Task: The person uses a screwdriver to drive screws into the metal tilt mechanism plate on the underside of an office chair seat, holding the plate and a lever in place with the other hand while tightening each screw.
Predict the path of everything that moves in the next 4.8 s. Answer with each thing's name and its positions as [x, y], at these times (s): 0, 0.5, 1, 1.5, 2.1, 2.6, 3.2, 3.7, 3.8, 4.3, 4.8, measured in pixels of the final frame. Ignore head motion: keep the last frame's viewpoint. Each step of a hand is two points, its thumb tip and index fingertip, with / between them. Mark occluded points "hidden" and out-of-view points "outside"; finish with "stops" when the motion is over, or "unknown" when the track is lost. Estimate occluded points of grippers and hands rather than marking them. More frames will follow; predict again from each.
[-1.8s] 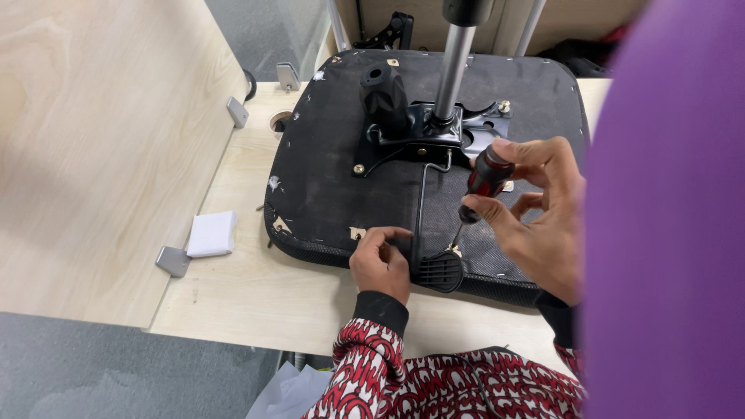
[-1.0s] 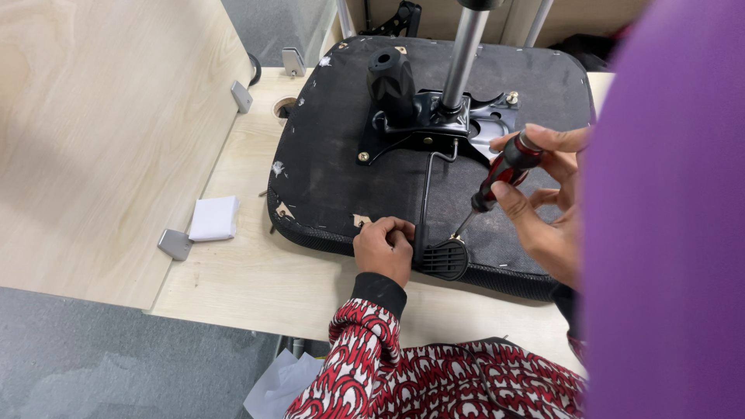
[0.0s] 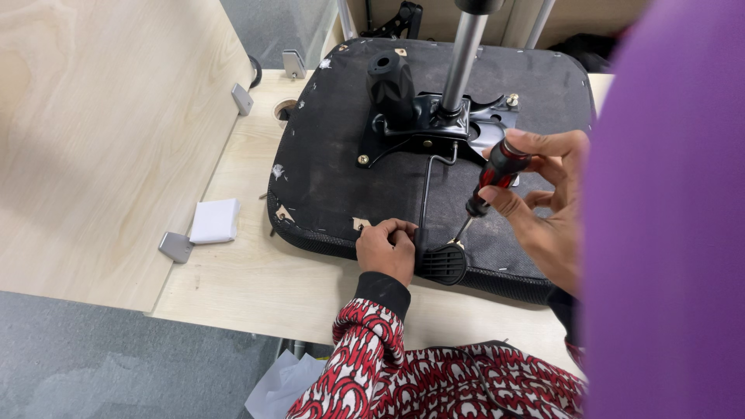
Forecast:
red and black screwdriver: [494, 182] [494, 181] [491, 178] [491, 177] [482, 177] [479, 179] [486, 175] stops
left hand: [398, 231]/[415, 231] [398, 233]/[414, 235] [398, 234]/[413, 235] [397, 233]/[413, 234] [395, 223]/[413, 219] [441, 214]/[446, 208] [440, 218]/[449, 216] [435, 222]/[448, 228] stops
right hand: [485, 191]/[519, 144] [480, 194]/[516, 142] [470, 192]/[509, 141] [470, 192]/[504, 143] [473, 192]/[495, 145] [469, 197]/[495, 150] [470, 190]/[502, 141] [471, 190]/[501, 143] [470, 193]/[498, 145] [475, 192]/[501, 135] [474, 188]/[498, 138]

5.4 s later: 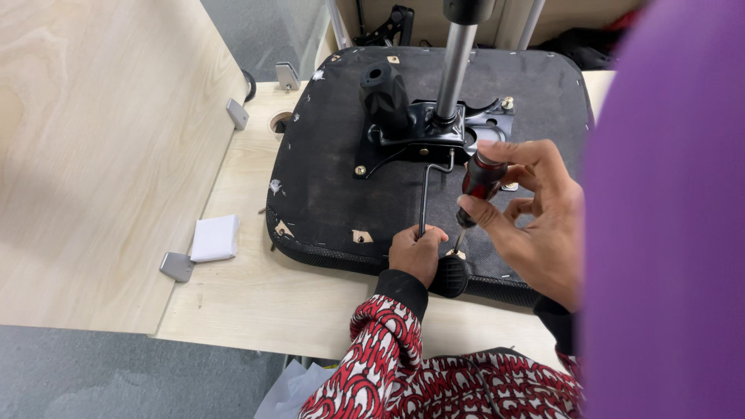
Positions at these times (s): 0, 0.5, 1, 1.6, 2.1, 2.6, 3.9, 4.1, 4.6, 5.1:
right hand: [465, 204]/[488, 155] [464, 205]/[492, 161] [469, 204]/[495, 152] [465, 200]/[499, 145] [473, 198]/[490, 138] [471, 200]/[496, 137] [467, 201]/[494, 152] [467, 202]/[493, 148] [469, 206]/[495, 152] [467, 200]/[503, 156]

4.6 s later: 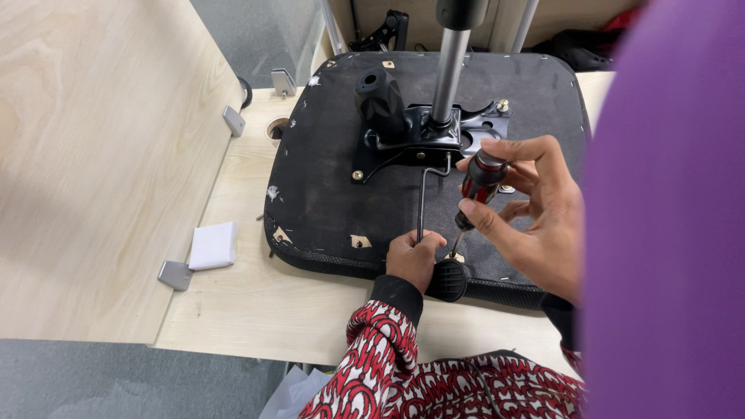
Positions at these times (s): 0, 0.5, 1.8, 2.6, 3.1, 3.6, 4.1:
right hand: [466, 209]/[491, 155] [465, 203]/[499, 159] [471, 200]/[503, 151] [471, 197]/[502, 145] [468, 197]/[498, 146] [466, 193]/[509, 151] [465, 196]/[501, 155]

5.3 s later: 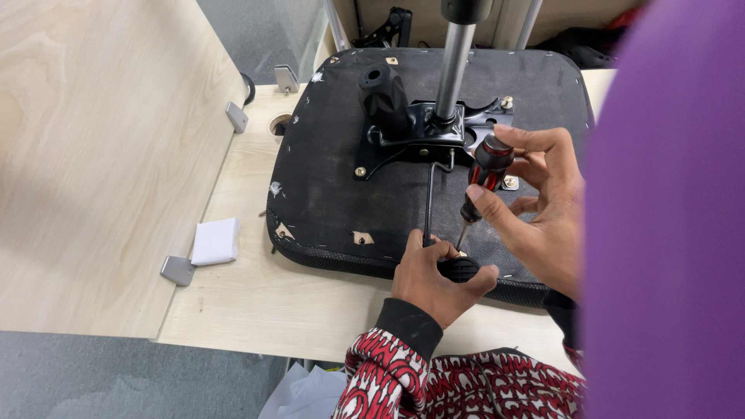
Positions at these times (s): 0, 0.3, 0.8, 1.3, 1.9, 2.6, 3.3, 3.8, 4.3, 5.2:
left hand: [491, 278]/[451, 283] [486, 269]/[451, 276] [490, 274]/[455, 283] [489, 271]/[453, 279] [486, 269]/[453, 279] [478, 266]/[451, 273] [487, 270]/[456, 273] [482, 261]/[455, 275] [482, 265]/[456, 265] [475, 262]/[448, 276]
right hand: [474, 191]/[505, 142] [476, 192]/[503, 142] [472, 195]/[498, 143] [468, 197]/[496, 149] [469, 197]/[494, 143] [468, 200]/[497, 150] [471, 206]/[506, 156] [475, 201]/[495, 154] [472, 198]/[495, 152] [466, 201]/[502, 161]

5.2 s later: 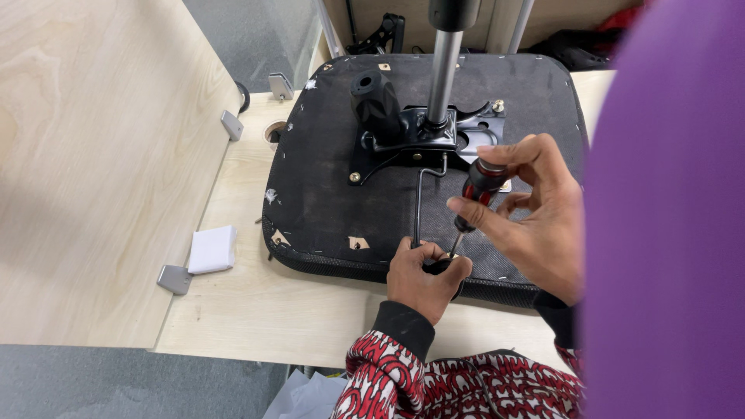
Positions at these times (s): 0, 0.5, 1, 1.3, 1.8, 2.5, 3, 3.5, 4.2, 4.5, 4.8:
chair lever with black paddle: [417, 225] [416, 225] [416, 225] [416, 225] [417, 225] [416, 224] [417, 221] [417, 204] [419, 219] stops
left hand: [468, 265]/[442, 279] [469, 261]/[443, 277] [471, 262]/[442, 273] [469, 262]/[444, 271] [470, 266]/[443, 269] [469, 264]/[445, 266] [469, 263]/[443, 246] [471, 262]/[432, 217] [470, 257]/[444, 250] stops
right hand: [456, 205]/[490, 165] [455, 211]/[478, 170] [458, 211]/[483, 163] [460, 204]/[496, 160] [454, 205]/[488, 162] [453, 209]/[479, 164] [460, 204]/[490, 160] [455, 203]/[496, 161] [461, 201]/[491, 152] [462, 200]/[491, 150] [462, 207]/[484, 160]

